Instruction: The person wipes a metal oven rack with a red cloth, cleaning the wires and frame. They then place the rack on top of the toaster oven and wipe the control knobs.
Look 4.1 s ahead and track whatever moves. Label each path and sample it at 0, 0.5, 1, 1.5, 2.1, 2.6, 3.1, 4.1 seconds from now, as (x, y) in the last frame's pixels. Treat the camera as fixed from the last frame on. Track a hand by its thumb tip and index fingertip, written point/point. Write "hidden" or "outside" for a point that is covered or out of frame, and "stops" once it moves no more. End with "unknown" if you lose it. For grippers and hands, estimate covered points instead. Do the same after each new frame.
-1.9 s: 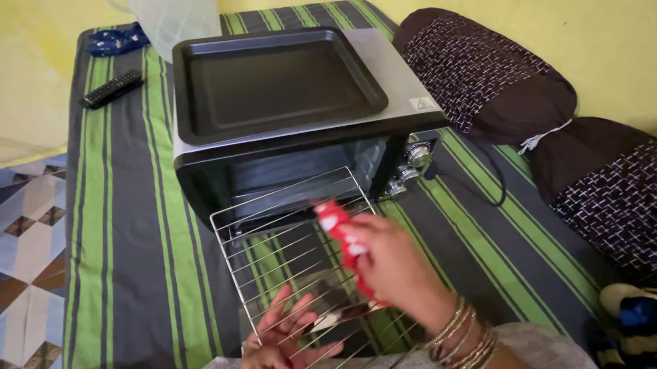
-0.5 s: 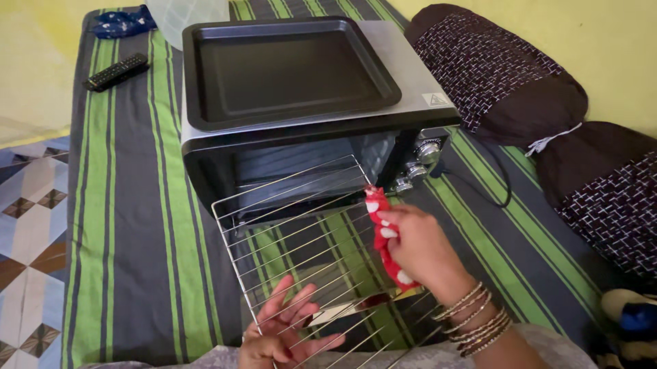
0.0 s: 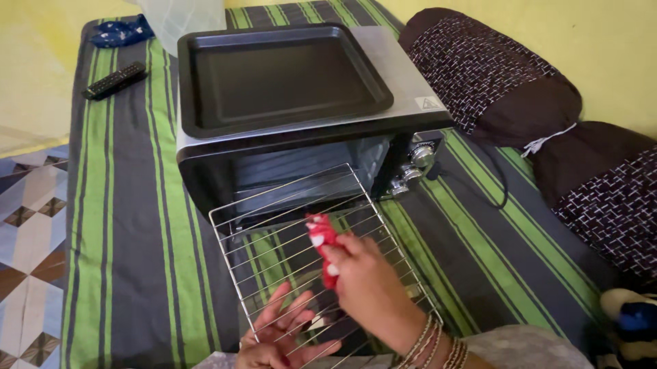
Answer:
red cloth with white dots: (325, 249) (380, 233) (332, 244) (379, 236) (325, 249) (383, 220) (348, 214) (380, 225)
left hand: (280, 368)/(287, 287) (281, 367)/(288, 285) outside/(289, 289) (284, 368)/(287, 287) (288, 361)/(291, 290) (290, 366)/(292, 286) (290, 365)/(293, 290) (294, 362)/(293, 288)
right hand: (342, 281)/(325, 249) (387, 236)/(372, 207) (347, 276)/(329, 238) (387, 239)/(370, 205) (340, 281)/(324, 241) (389, 229)/(376, 193) (362, 246)/(344, 205) (386, 232)/(373, 200)

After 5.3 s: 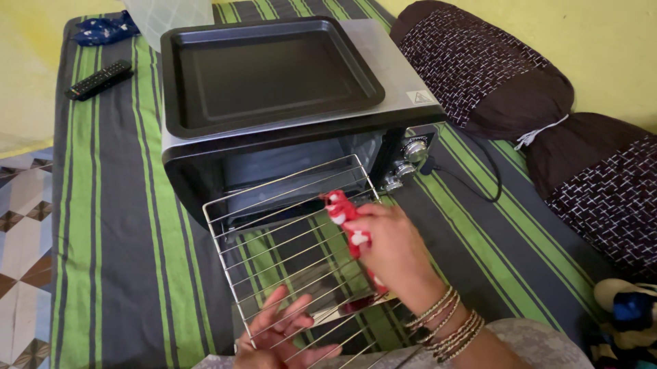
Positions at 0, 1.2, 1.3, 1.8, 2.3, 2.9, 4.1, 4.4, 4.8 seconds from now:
metal wire oven rack: (321, 266) (310, 271) (310, 276) (310, 293) (306, 310) (300, 315) (306, 309) stops
red cloth with white dots: (353, 234) (387, 246) (389, 250) (386, 270) (385, 222) (292, 243) (288, 272) (253, 279) (334, 243)
left hand: (283, 364)/(282, 291) (259, 310)/(248, 279) (251, 299)/(244, 271) (206, 262)/(223, 261) (197, 275)/(222, 287) (197, 281)/(203, 314) (196, 282)/(202, 312) (198, 280)/(206, 303) (205, 280)/(207, 313)
right hand: (363, 244)/(349, 224) (382, 233)/(375, 210) (382, 236)/(376, 214) (383, 255)/(371, 236) (399, 223)/(403, 181) (301, 275)/(294, 234) (308, 281)/(300, 248) (256, 292)/(246, 273) (349, 244)/(332, 221)

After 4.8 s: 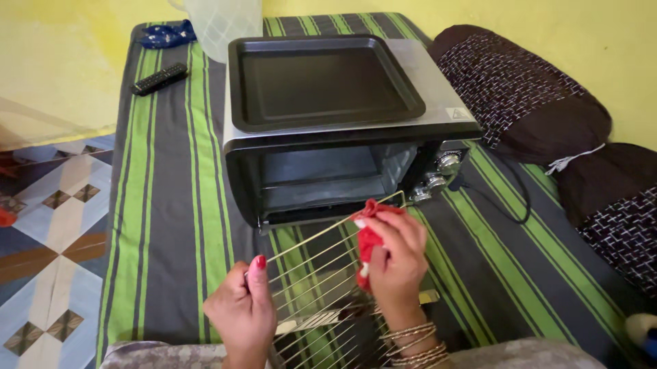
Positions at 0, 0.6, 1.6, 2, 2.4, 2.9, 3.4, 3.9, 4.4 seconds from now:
red cloth with white dots: (370, 238) (286, 259) (291, 251) (345, 235) (353, 244) (322, 241) (370, 242) (313, 244) (359, 240)
right hand: (383, 240)/(370, 217) (287, 293)/(284, 253) (312, 275)/(301, 251) (351, 245)/(341, 226) (368, 245)/(362, 222) (315, 256)/(315, 231) (380, 240)/(377, 210) (310, 263)/(305, 241) (364, 244)/(365, 207)

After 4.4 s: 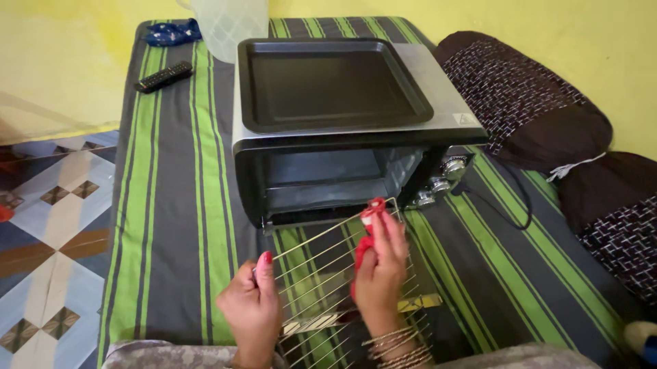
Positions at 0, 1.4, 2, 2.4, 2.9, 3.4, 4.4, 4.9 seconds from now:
metal wire oven rack: (349, 293) (344, 304) (359, 308) (358, 303) (340, 296) (335, 299) (333, 302) (327, 294)
red cloth with white dots: (368, 242) (381, 258) (407, 253) (414, 236) (358, 236) (346, 222) (344, 232) (337, 260)
left hand: (267, 256)/(264, 285) (268, 259)/(260, 291) (310, 285)/(311, 269) (289, 346)/(321, 270) (268, 357)/(304, 267) (264, 364)/(298, 270) outside/(292, 279) (257, 368)/(281, 278)
right hand: (372, 246)/(374, 209) (388, 256)/(406, 222) (415, 243)/(426, 222) (428, 224)/(444, 195) (365, 237)/(375, 188) (356, 232)/(355, 191) (362, 232)/(347, 203) (363, 255)/(351, 225)

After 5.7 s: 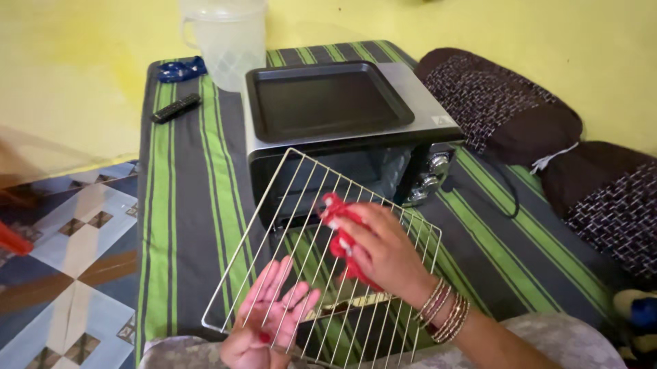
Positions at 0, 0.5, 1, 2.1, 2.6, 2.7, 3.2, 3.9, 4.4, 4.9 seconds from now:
metal wire oven rack: (328, 266) (323, 261) (323, 265) (335, 255) (327, 257) (332, 257) (325, 256) (328, 258) (322, 258) (321, 254)
red cloth with white dots: (347, 238) (342, 236) (339, 228) (369, 224) (357, 251) (366, 234) (345, 257) (365, 235) (358, 265) (356, 280)
left hand: (263, 342)/(277, 262) (253, 296)/(261, 273) (253, 297)/(262, 275) (265, 303)/(280, 282) (268, 304)/(276, 286) (271, 303)/(281, 285) (267, 298)/(267, 285) (267, 296)/(274, 285) (260, 292)/(272, 279) (248, 322)/(269, 282)
right hand: (351, 243)/(337, 218) (347, 252)/(341, 231) (344, 254)/(336, 222) (374, 227)/(367, 203) (357, 263)/(350, 254) (372, 243)/(362, 233) (346, 268)/(336, 257) (367, 244)/(360, 227) (363, 266)/(350, 251) (358, 288)/(343, 274)

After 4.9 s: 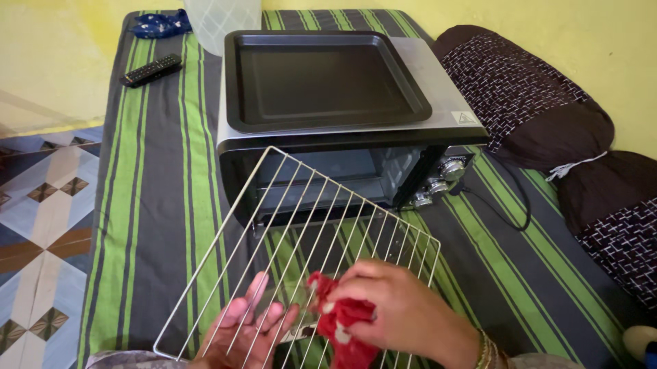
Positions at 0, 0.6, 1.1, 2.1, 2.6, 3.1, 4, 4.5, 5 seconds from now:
metal wire oven rack: (305, 275) (302, 272) (302, 272) (319, 285) (325, 284) stops
red cloth with white dots: (344, 318) (385, 251) (382, 271) (314, 295) (330, 284) (330, 283) (350, 267) (349, 268) (345, 273)
left hand: (209, 357)/(240, 306) (225, 363)/(234, 304) (226, 330)/(242, 291) (251, 333)/(270, 299) (255, 329)/(270, 299) (255, 339)/(268, 305) (253, 355)/(265, 323) (260, 362)/(267, 322) outside/(258, 335)
right hand: (346, 327)/(329, 309) (392, 258)/(371, 227) (389, 277)/(370, 241) (321, 313)/(310, 272) (339, 293)/(323, 263) (342, 291)/(324, 263) (363, 272)/(346, 246) (358, 274)/(344, 249) (354, 278)/(338, 254)

